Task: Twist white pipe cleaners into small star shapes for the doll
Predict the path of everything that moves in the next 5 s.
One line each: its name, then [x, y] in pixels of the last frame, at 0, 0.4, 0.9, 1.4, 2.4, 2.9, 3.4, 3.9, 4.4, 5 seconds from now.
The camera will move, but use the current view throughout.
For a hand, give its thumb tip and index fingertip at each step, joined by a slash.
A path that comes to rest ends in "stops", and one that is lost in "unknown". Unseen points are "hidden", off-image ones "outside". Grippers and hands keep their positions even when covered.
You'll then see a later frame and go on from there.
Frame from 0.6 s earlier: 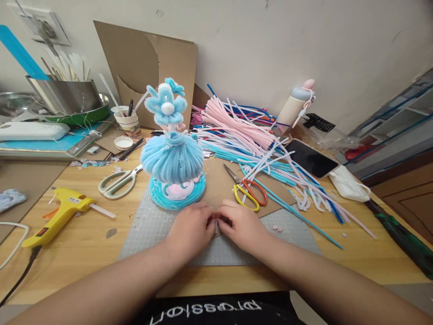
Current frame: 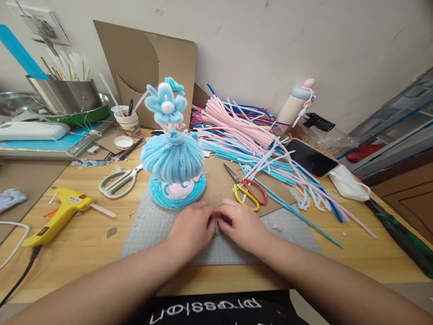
white pipe cleaner star: [216, 222] [217, 219] [215, 216] [216, 214] [223, 213] [220, 212] [219, 211] [222, 222] [222, 214] [224, 216]
left hand: [212, 219]/[212, 224] [212, 218]/[212, 223] [212, 216]/[212, 222] [211, 218]/[212, 223] [222, 216]/[222, 213] [225, 210]/[223, 212] [222, 207]/[220, 216] [226, 222]/[223, 227] [224, 214]/[223, 221] [224, 217]/[220, 198]
right hand: [221, 219]/[220, 224] [222, 216]/[220, 221] [220, 214]/[219, 217] [220, 215]/[217, 218] [228, 216]/[228, 218] [220, 212]/[223, 216] [225, 207]/[227, 210] [222, 215]/[224, 216] [227, 209]/[227, 211] [230, 209]/[232, 213]

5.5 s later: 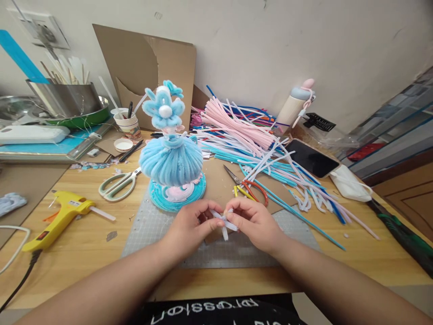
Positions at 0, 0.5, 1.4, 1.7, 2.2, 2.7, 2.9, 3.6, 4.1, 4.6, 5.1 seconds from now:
white pipe cleaner star: [225, 223] [218, 210] [225, 207] [231, 202] [234, 196] [239, 192] [235, 194] [221, 214] [219, 217] stops
left hand: [225, 220]/[222, 213] [221, 208]/[216, 214] [214, 200]/[218, 205] [218, 206]/[211, 216] [221, 211]/[209, 220] [221, 232]/[221, 231] [221, 234]/[219, 242] [213, 218]/[217, 214] [213, 211]/[217, 215] stops
right hand: [226, 215]/[226, 217] [217, 212]/[221, 218] [227, 206]/[229, 213] [231, 200]/[235, 208] [235, 196]/[239, 203] [240, 189]/[244, 198] [236, 193]/[241, 201] [222, 213]/[226, 221] [227, 215]/[224, 217] stops

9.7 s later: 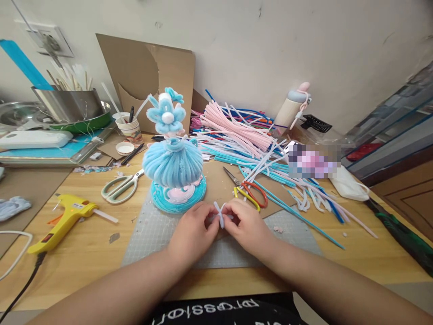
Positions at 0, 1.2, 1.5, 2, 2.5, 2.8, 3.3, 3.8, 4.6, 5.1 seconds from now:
white pipe cleaner star: [220, 213] [220, 219] [221, 224] [220, 224] [220, 226] [221, 224] [221, 214] [221, 214] [228, 231] [224, 219]
left hand: [217, 218]/[218, 219] [217, 221]/[217, 229] [217, 226]/[216, 234] [217, 227]/[215, 235] [216, 228]/[215, 238] [217, 227]/[217, 235] [225, 215]/[222, 221] [225, 213]/[222, 221] [230, 233]/[228, 239] [227, 220]/[223, 226]
right hand: [225, 216]/[224, 218] [225, 221]/[226, 225] [226, 226]/[226, 231] [225, 227]/[226, 232] [225, 228]/[226, 234] [226, 227]/[227, 233] [228, 220]/[226, 220] [224, 210]/[228, 212] [227, 228]/[225, 224] [229, 214]/[226, 215]

